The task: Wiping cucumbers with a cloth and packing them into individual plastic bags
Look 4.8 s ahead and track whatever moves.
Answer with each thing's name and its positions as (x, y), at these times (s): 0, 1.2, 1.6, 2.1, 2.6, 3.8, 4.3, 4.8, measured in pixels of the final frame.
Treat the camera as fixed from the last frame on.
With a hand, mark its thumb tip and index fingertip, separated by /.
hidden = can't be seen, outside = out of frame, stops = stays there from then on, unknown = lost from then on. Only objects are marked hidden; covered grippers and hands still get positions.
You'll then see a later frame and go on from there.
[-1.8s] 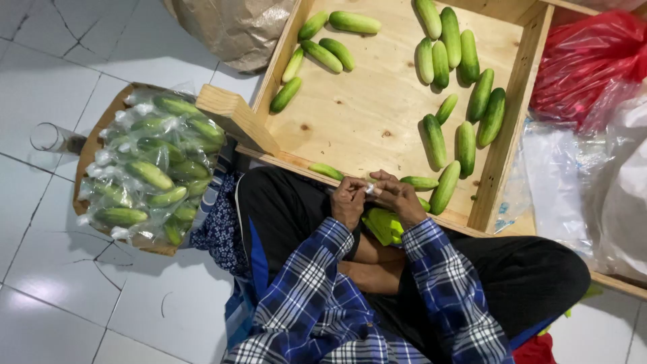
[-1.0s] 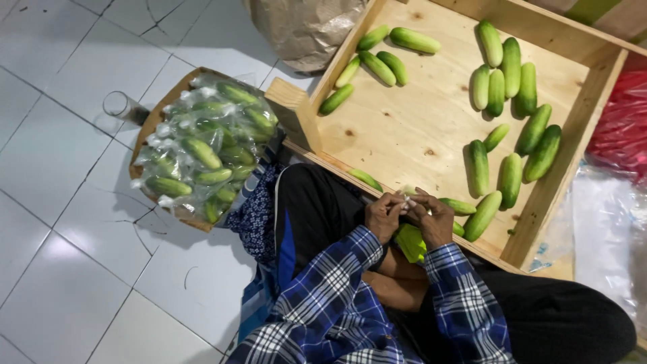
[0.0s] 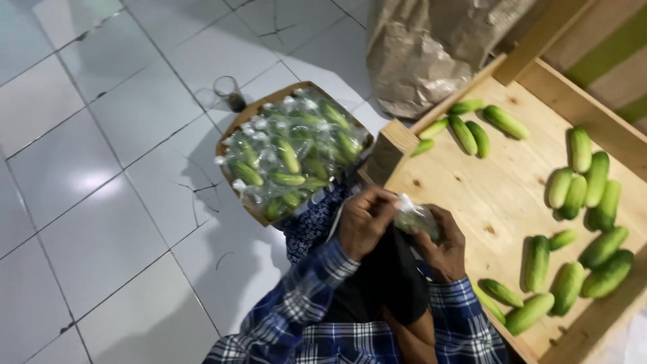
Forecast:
cucumber in a knotted clear bag: (417, 219) (326, 144) (333, 144) stops
green cucumber: (421, 148) (421, 148) (421, 148) (421, 148) (421, 148) hidden (458, 242) (495, 270)
left hand: (395, 205)/(398, 199) (317, 148)/(310, 130) (317, 151)/(311, 132) (342, 177)/(343, 165) (429, 179)/(429, 165) (423, 199)/(434, 183) (447, 244)/(453, 236) (499, 270)/(496, 256)
right hand: (411, 231)/(425, 208) (320, 191)/(324, 154) (319, 193)/(322, 155) (330, 195)/(346, 174) (422, 180)/(432, 174) (436, 196)/(434, 189) (455, 247)/(463, 236) (489, 276)/(498, 265)

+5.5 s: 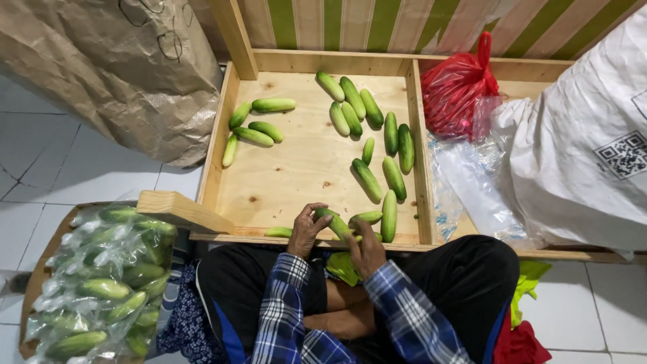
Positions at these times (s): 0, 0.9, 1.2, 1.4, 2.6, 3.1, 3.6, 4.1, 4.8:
green cucumber: (335, 223) (309, 228) (317, 233) (330, 229) (334, 241) (340, 250) (350, 257) (355, 261) (345, 240)
neon yellow cloth: (343, 267) (349, 264) (369, 252) (334, 262) (331, 280) (341, 253) (357, 227) (364, 228) (353, 258)
left hand: (332, 215)/(328, 203) (291, 208)/(305, 208) (306, 214)/(311, 201) (316, 217)/(322, 207) (320, 229)/(334, 217) (327, 232)/(334, 221) (339, 235)/(344, 225) (350, 236)/(353, 226) (330, 228)/(342, 219)
right hand: (346, 233)/(351, 221) (353, 264)/(353, 254) (376, 253)/(383, 237) (348, 274)/(352, 259) (346, 296)/(340, 278) (370, 264)/(359, 247) (369, 237)/(374, 217) (377, 240)/(383, 223) (365, 268)/(359, 253)

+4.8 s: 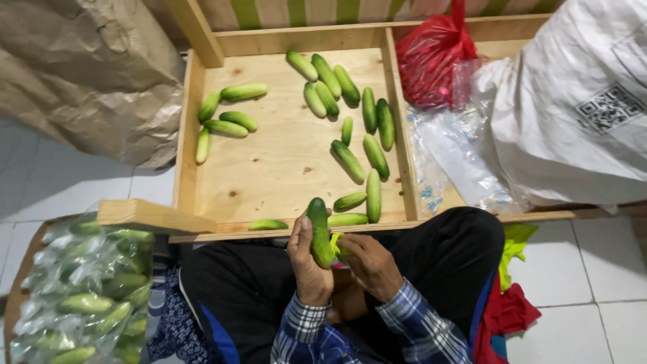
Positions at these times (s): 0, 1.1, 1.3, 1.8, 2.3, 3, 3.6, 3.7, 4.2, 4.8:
green cucumber: (320, 233) (386, 179) (413, 172) (426, 177) (432, 176) (432, 177) (433, 175) (432, 175) (429, 174) (373, 180)
small clear plastic bag: hidden hidden hidden hidden hidden hidden (465, 133) (464, 128) (472, 119) (398, 149)
left hand: (305, 221)/(318, 209) (404, 183)/(389, 172) (429, 177)/(412, 160) (427, 190)/(425, 165) (430, 191)/(430, 165) (432, 191)/(430, 167) (432, 189)/(431, 164) (431, 190)/(430, 165) (428, 187)/(424, 163) (373, 176)/(378, 159)
right hand: (347, 256)/(341, 242) (423, 184)/(427, 180) (433, 172)/(440, 164) (440, 177)/(474, 150) (440, 172)/(437, 170) (460, 170)/(464, 161) (466, 140)/(484, 126) (469, 142)/(481, 129) (490, 137)/(497, 135) (423, 166)/(425, 163)

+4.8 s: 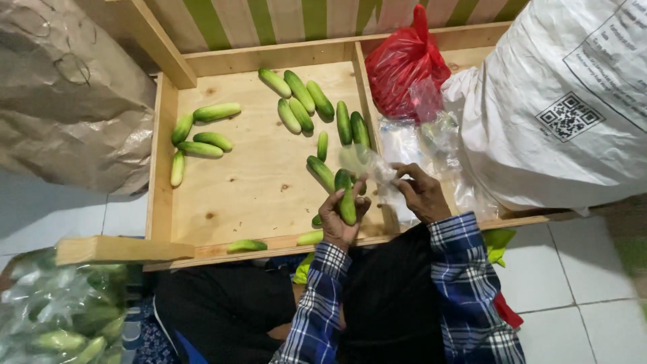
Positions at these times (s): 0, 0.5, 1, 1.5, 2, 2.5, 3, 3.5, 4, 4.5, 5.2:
green cucumber: (346, 196) (298, 212) (279, 221) (309, 215) (335, 209) (334, 211) (340, 203) (341, 198) (339, 200) (351, 198) (333, 216)
small clear plastic bag: (368, 165) (334, 191) (297, 200) (302, 205) (298, 216) (295, 213) (303, 212) (313, 194) (303, 206) (304, 208) (286, 219)
left hand: (345, 192)/(350, 175) (293, 206)/(300, 192) (280, 214)/(277, 203) (310, 213)/(302, 198) (293, 221)/(245, 213) (310, 224)/(301, 229) (325, 235)/(319, 218) (321, 228)/(322, 223) (305, 224)/(303, 222) (300, 229)/(299, 221) (291, 223)/(290, 227)
right hand: (393, 180)/(395, 177) (359, 195)/(359, 182) (346, 190)/(352, 184) (315, 234)/(311, 214) (326, 219)/(323, 206) (318, 228)/(324, 217) (322, 213)/(333, 205) (324, 210)/(335, 204) (327, 216)/(333, 203) (332, 213)/(345, 199) (329, 223)/(329, 208)

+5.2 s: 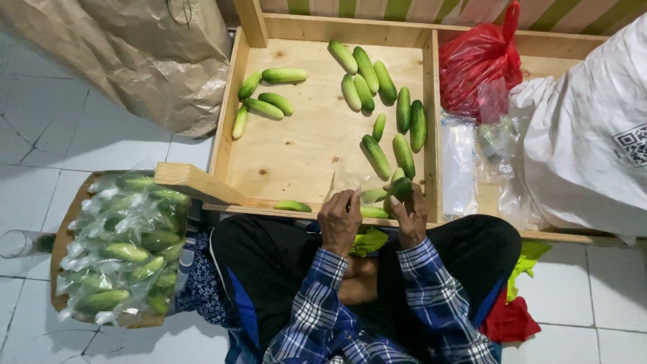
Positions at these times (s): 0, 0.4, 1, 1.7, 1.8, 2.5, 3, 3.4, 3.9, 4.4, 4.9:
green cucumber: (398, 192) (394, 189) (382, 198) (371, 202) (370, 201) (370, 202) (359, 201) (366, 200) stops
small clear plastic bag: (354, 186) (353, 188) (377, 199) (370, 194) (368, 192) (372, 197) (367, 199) (373, 195) stops
left hand: (359, 190)/(357, 194) (359, 187)/(360, 184) (373, 184)/(373, 184) (373, 189)/(368, 178) (374, 193)/(361, 179) (361, 196)/(370, 181) (355, 186)/(362, 181) (371, 208)/(373, 197) (356, 192)/(358, 189) (358, 190)/(358, 186) (372, 187)/(374, 182)
right hand: (393, 198)/(396, 184) (390, 197)/(408, 177) (372, 207)/(381, 184) (378, 188)/(385, 186) (377, 184)/(382, 187) (387, 197)/(378, 176) (381, 213)/(377, 205) (383, 200)/(387, 208) (390, 193)/(388, 190) (388, 189)/(391, 183) (387, 182)/(390, 176)

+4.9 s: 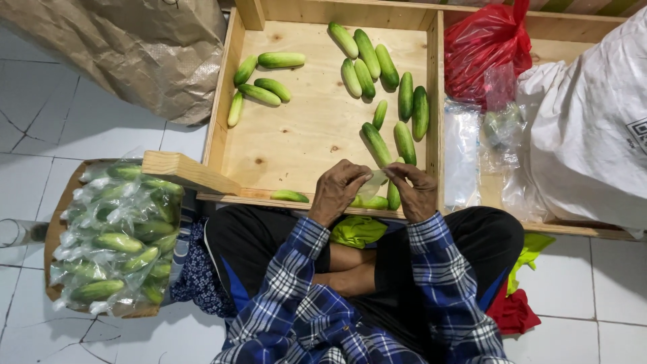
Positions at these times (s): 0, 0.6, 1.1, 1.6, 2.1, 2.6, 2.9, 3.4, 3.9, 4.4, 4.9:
green cucumber: (368, 189) (371, 199) (374, 197) (371, 199) (371, 199) (369, 201) (368, 201) (363, 203) (367, 204) (359, 222) (354, 227)
small clear plastic bag: (372, 184) (372, 194) (376, 193) (373, 193) (372, 194) (370, 195) (370, 196) (366, 200) (371, 200) (360, 212) (356, 214)
left hand: (369, 175)/(371, 169) (376, 181)/(383, 173) (380, 183)/(388, 172) (379, 179)/(379, 175) (379, 178)/(382, 174) (375, 183)/(369, 172) (378, 185)/(376, 177) (377, 191)/(369, 166) (375, 188)/(378, 183) (374, 178)/(374, 194) (368, 172)/(370, 182)
right hand: (385, 170)/(388, 164) (374, 184)/(381, 170) (384, 181)/(388, 171) (383, 180)/(386, 175) (380, 183)/(383, 176) (375, 183)/(377, 175) (378, 185)/(383, 176) (372, 196)/(375, 168) (374, 188)/(375, 180) (375, 176)/(377, 165) (392, 162)/(388, 148)

